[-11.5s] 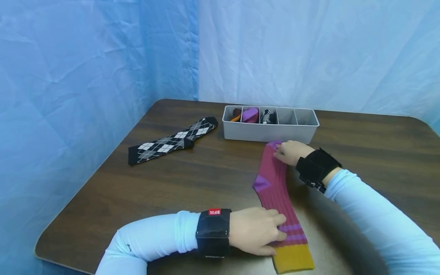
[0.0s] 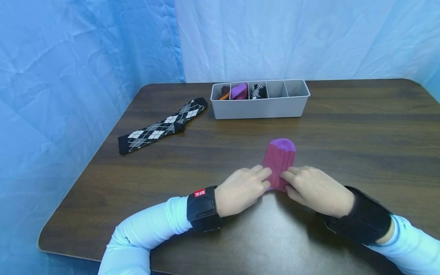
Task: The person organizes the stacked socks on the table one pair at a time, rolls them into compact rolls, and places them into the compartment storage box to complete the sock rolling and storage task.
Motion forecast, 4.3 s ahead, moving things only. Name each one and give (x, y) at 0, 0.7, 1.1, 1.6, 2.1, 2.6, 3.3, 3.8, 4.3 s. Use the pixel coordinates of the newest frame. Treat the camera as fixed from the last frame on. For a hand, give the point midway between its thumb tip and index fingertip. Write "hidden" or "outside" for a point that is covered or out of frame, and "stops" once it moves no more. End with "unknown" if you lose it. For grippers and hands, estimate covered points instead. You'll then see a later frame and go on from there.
magenta socks with yellow cuffs: (278, 167) (266, 174) (267, 174) (266, 173) (268, 174) (272, 176) (266, 190) stops
left hand: (262, 188) (263, 187) (261, 187) (259, 190) (261, 179) (258, 185) (254, 190) (263, 186) (258, 190)
right hand: (282, 186) (276, 188) (275, 187) (275, 188) (280, 186) (280, 191) (274, 189) stops

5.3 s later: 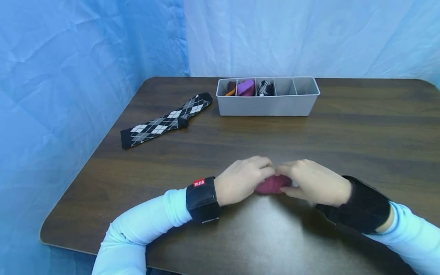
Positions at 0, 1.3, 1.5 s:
right hand: (275, 186) (288, 125) unknown

